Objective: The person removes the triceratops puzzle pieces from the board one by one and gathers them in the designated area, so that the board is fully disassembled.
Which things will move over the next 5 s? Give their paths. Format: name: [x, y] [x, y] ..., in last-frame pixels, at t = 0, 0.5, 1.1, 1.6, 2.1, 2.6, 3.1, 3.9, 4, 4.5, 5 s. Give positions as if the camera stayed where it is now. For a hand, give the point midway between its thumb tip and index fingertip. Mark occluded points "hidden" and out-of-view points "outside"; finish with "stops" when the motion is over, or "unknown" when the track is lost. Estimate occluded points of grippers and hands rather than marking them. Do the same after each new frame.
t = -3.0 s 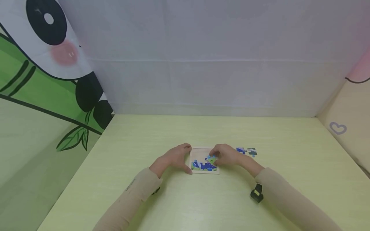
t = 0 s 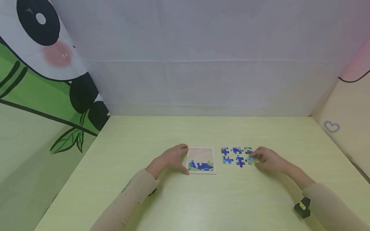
blue puzzle corner piece with green edge: [193, 166] [193, 166] [193, 166] [193, 166] [193, 165] [192, 165] [193, 165] [222, 166] [225, 167] [229, 171] [229, 171]
right hand: [247, 160] [228, 157] [193, 161] [188, 165] [188, 165] [188, 165] [188, 161] [217, 162] [220, 163] [224, 167] [224, 167]

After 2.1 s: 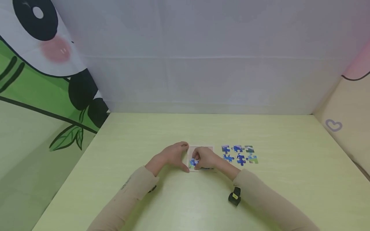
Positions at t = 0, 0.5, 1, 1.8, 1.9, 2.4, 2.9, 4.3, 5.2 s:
blue puzzle corner piece with green edge: [193, 164] [193, 164] [193, 164] [223, 165] [226, 166] [230, 169] stops
right hand: [189, 164] [189, 163] [189, 160] [218, 160] [221, 162] [225, 166] [225, 165] [200, 162] [198, 165]

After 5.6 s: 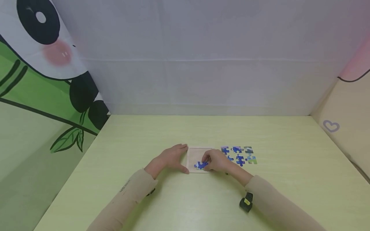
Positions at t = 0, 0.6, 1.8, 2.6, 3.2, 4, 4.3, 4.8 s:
dark blue puzzle edge piece: [201, 166] [201, 165] [223, 164] [242, 170] stops
right hand: [197, 166] [197, 165] [221, 163] [238, 168] [239, 168] [241, 167] [230, 163] [208, 164]

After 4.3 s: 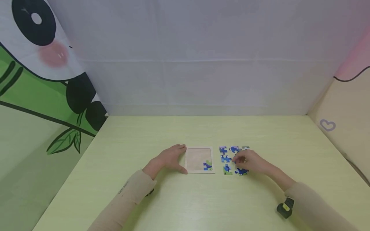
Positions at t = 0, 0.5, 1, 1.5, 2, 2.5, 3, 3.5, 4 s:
blue and green puzzle corner piece: [208, 166] [208, 166] [208, 166] [208, 166] [210, 165] [230, 160] [250, 165] [256, 171] [255, 171]
right hand: [228, 163] [206, 164] [204, 165] [204, 164] [206, 160] [226, 157] [245, 163] [250, 166] [249, 166]

